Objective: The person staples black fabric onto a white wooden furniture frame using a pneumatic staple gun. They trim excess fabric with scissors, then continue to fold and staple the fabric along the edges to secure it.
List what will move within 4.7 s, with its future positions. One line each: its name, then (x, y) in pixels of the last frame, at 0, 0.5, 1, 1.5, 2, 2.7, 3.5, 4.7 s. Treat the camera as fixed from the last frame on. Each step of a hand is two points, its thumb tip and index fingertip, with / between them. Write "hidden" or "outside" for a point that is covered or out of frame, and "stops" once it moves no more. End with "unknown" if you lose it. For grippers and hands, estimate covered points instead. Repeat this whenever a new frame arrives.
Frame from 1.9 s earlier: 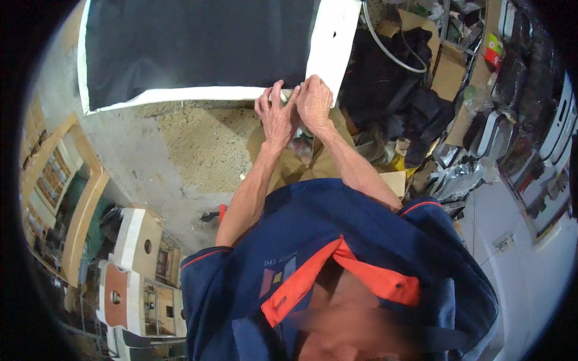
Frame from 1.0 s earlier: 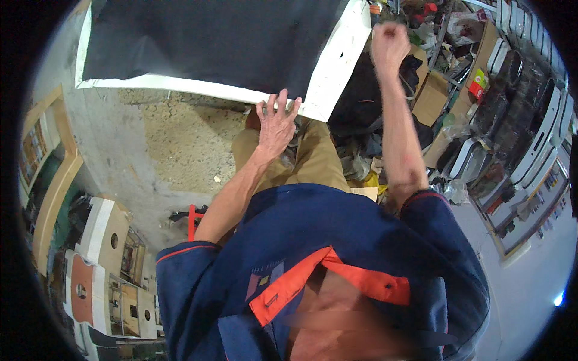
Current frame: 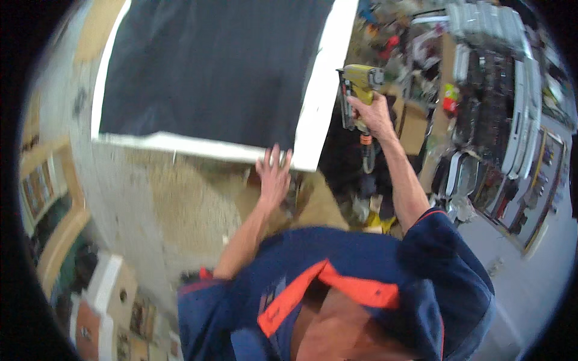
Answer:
yellow pneumatic staple gun: (359, 88) (316, 159) (318, 158) (335, 155) (339, 149) (322, 150) (311, 158) (361, 57)
black fabric sheet: (212, 70) (208, 113) (208, 113) (211, 113) (217, 114) (251, 115) (265, 113) (229, 54)
left hand: (286, 176)/(289, 153) (288, 176)/(294, 153) (287, 173)/(293, 155) (289, 144)/(298, 156) (289, 148)/(291, 151) (293, 151)/(296, 165) (295, 155)/(298, 165) (306, 73)/(297, 69)
right hand: (348, 99)/(352, 99) (313, 172)/(319, 169) (314, 170)/(319, 167) (327, 168)/(332, 164) (335, 162)/(339, 157) (323, 163)/(326, 156) (317, 171)/(316, 160) (356, 74)/(369, 54)

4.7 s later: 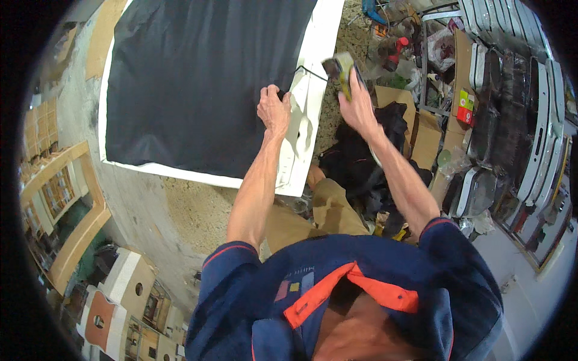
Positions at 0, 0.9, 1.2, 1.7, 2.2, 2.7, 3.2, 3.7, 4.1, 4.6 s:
yellow pneumatic staple gun: (343, 74) (331, 36) (331, 36) (331, 36) (331, 36) (332, 30) (335, 54) (312, 73) (313, 74) (315, 78)
black fabric sheet: (206, 86) (199, 104) (198, 111) (200, 114) (200, 118) (211, 120) (219, 125) (229, 125) stops
left hand: (288, 95)/(278, 91) (284, 96)/(282, 97) (284, 95)/(281, 93) (285, 96)/(283, 89) (292, 98)/(288, 89) (311, 105)/(291, 90) (314, 106)/(291, 89) (315, 104)/(291, 88) (309, 110)/(285, 96) (308, 114)/(290, 101)
right hand: (342, 92)/(355, 67) (295, 57)/(292, 48) (292, 66)/(279, 60) (297, 68)/(291, 67) (300, 67)/(289, 65) (322, 25)/(335, 16) (333, 67)/(340, 62) (316, 87)/(317, 78) (321, 87)/(319, 78) (317, 94)/(316, 85)

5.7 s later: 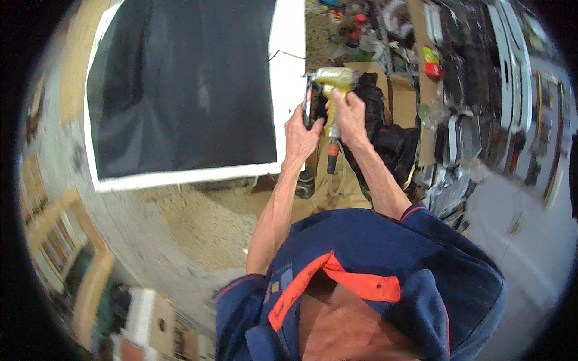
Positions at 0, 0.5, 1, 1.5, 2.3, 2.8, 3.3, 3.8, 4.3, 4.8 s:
yellow pneumatic staple gun: (329, 95) (355, 77) (353, 71) (338, 87) (343, 75) (341, 75) (343, 75) (353, 68) (349, 63) (335, 71)
dark strip of staples: hidden hidden hidden hidden (431, 61) (433, 55) (433, 47) (435, 45) (367, 46) (341, 78)
left hand: (322, 119)/(311, 111) (332, 127)/(325, 120) (354, 100)/(334, 85) (343, 113)/(322, 103) (349, 98)/(326, 92) (347, 99)/(327, 92) (347, 98)/(327, 93) (359, 91)/(340, 83) (358, 95)/(343, 71) (349, 106)/(332, 83)
right hand: (332, 92)/(329, 98) (355, 73)/(344, 76) (427, 52)/(425, 54) (426, 55)/(427, 54) (430, 46)/(433, 48) (437, 47)/(440, 49) (443, 46)/(444, 49) (439, 44)/(439, 44) (372, 53)/(374, 48) (341, 80)/(343, 74)

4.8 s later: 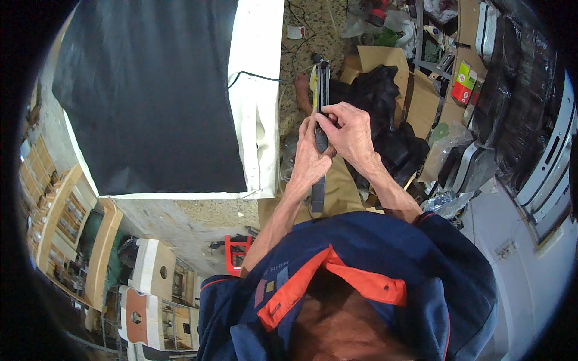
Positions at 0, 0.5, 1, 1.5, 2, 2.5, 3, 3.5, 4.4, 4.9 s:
yellow pneumatic staple gun: (321, 97) (336, 94) (310, 98) (326, 79) (331, 58) (274, 71) (259, 71) (264, 71) (267, 77) (266, 87)
black fabric sheet: (149, 99) (149, 99) (149, 99) (149, 99) (186, 148) (197, 141) (200, 136) (192, 147) (195, 151) (192, 159)
left hand: (330, 148)/(315, 111) (334, 172)/(311, 126) (318, 141)/(302, 119) (315, 116)/(310, 95) (232, 92)/(240, 95) (240, 88)/(246, 92) (242, 85)/(246, 91) (251, 104)/(248, 105) (280, 119)/(249, 114) (276, 147)/(247, 144)
right hand: (323, 117)/(328, 108) (335, 88)/(326, 84) (316, 101)/(311, 99) (331, 94)/(330, 88) (331, 85)/(336, 75) (279, 94)/(285, 79) (270, 87)/(273, 74) (279, 83)/(280, 71) (280, 93)/(277, 82) (279, 103)/(277, 93)

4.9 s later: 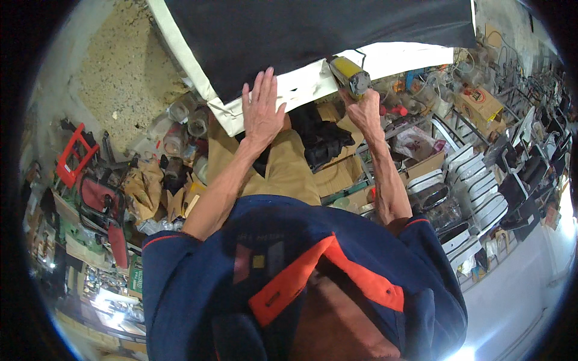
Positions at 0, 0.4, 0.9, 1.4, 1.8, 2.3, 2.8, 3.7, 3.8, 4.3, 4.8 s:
yellow pneumatic staple gun: (350, 77) (340, 77) (301, 101) (287, 101) (270, 111) (363, 100) (440, 61) (430, 77) (425, 79) hidden hidden
black fabric sheet: (284, 29) (281, 35) (279, 37) (275, 40) (274, 38) outside outside outside outside (304, 1) outside
left hand: (286, 105)/(279, 76) (272, 114)/(265, 86) (259, 113)/(255, 89) (246, 118)/(241, 98) (225, 120)/(227, 107) (257, 95)/(259, 84) (355, 60)/(352, 56) (356, 35)/(357, 33) (362, 43)/(367, 40) (376, 35)/(375, 34) (370, 34)/(372, 35)
right hand: (341, 92)/(346, 86) (334, 91)/(341, 88) (296, 118)/(301, 109) (291, 121)/(292, 104) (272, 129)/(277, 111) (350, 116)/(375, 102) (424, 53)/(444, 60) (429, 54)/(446, 52) stops

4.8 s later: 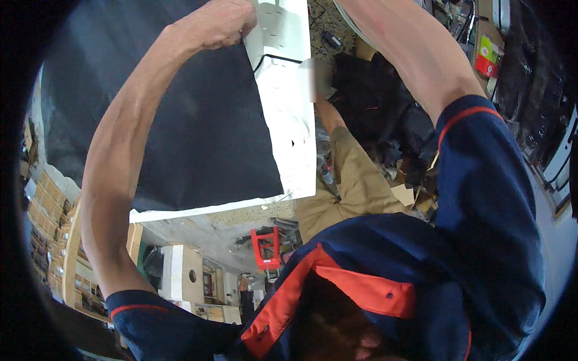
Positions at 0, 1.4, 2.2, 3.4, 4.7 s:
yellow pneumatic staple gun: hidden (288, 36) (293, 30) (285, 224) (263, 160)
black fabric sheet: (185, 122) (260, 133) (271, 123) (135, 213) (135, 213)
left hand: (237, 36)/(239, 32) (249, 24)/(249, 14) (256, 17)/(254, 10) (233, 355)/(230, 357) (211, 247)/(214, 242)
right hand: outside (318, 46)/(299, 39) (319, 40)/(299, 30) (303, 240)/(308, 222) (272, 172)/(270, 157)

